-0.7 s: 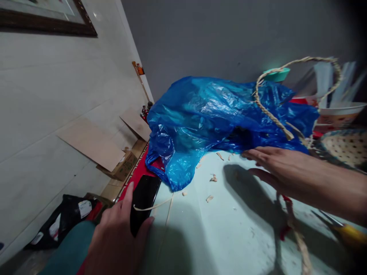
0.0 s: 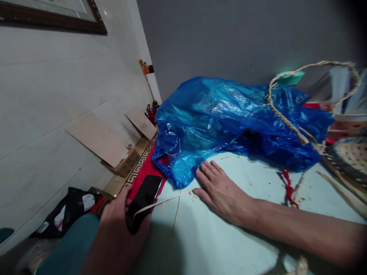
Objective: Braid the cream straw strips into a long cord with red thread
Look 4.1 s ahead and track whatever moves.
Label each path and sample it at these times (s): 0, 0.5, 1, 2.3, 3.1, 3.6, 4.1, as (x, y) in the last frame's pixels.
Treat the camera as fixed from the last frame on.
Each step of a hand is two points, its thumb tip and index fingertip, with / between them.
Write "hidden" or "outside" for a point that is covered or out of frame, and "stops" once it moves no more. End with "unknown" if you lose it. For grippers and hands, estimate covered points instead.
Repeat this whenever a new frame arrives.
black smartphone: (143, 202) (144, 202) (148, 204) (148, 202) (145, 204) (114, 209) (130, 208)
blue plastic bag: (229, 122) (231, 115) (224, 124) (231, 113) (231, 122) (220, 120) (209, 119)
thin straw offcut: (154, 205) (145, 212) (148, 210) (143, 189) (141, 192) (109, 191) (124, 189)
thin straw offcut: (175, 215) (175, 215) (175, 215) (175, 215) (175, 215) (144, 192) hidden
small straw scraps: (194, 196) (184, 194) (184, 194) (184, 194) (185, 198) (138, 202) hidden
left hand: (145, 210)/(133, 187) (145, 212)/(136, 192) (149, 215)/(138, 189) (147, 212)/(134, 191) (144, 216)/(132, 194) (122, 214)/(103, 197) (133, 220)/(115, 196)
right hand: (193, 189)/(194, 172) (151, 138)/(145, 132) (200, 222)/(184, 231) (198, 133)/(192, 133) (180, 182)/(174, 188) (170, 162)/(152, 155) (173, 182)/(164, 184)

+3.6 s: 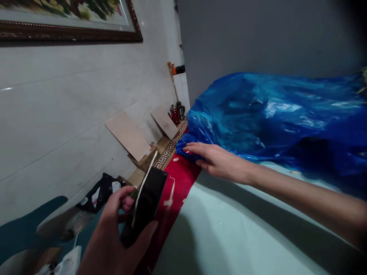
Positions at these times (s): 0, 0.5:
black smartphone: (146, 205) (162, 207)
blue plastic bag: (275, 122) (259, 120)
thin straw offcut: (142, 186) (157, 186)
left hand: (152, 211)/(134, 189) (162, 220)/(145, 191)
right hand: (200, 165)/(181, 155) (205, 188)/(193, 188)

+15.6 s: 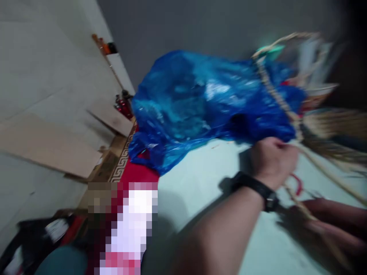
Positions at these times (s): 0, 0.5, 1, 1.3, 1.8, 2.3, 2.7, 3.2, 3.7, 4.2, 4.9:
braided cream straw cord with red thread: hidden (305, 163) (302, 173) (302, 167) (291, 161) (296, 156) (288, 157) (316, 160) (315, 170) (307, 171) (305, 171)

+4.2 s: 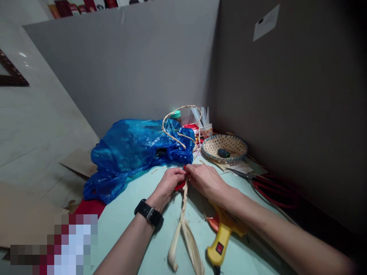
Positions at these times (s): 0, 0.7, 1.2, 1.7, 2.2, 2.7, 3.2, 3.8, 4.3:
braided cream straw cord with red thread: (187, 176) (186, 176) (188, 175) (189, 171) (189, 171) (189, 172) (191, 171) (193, 169) (193, 174)

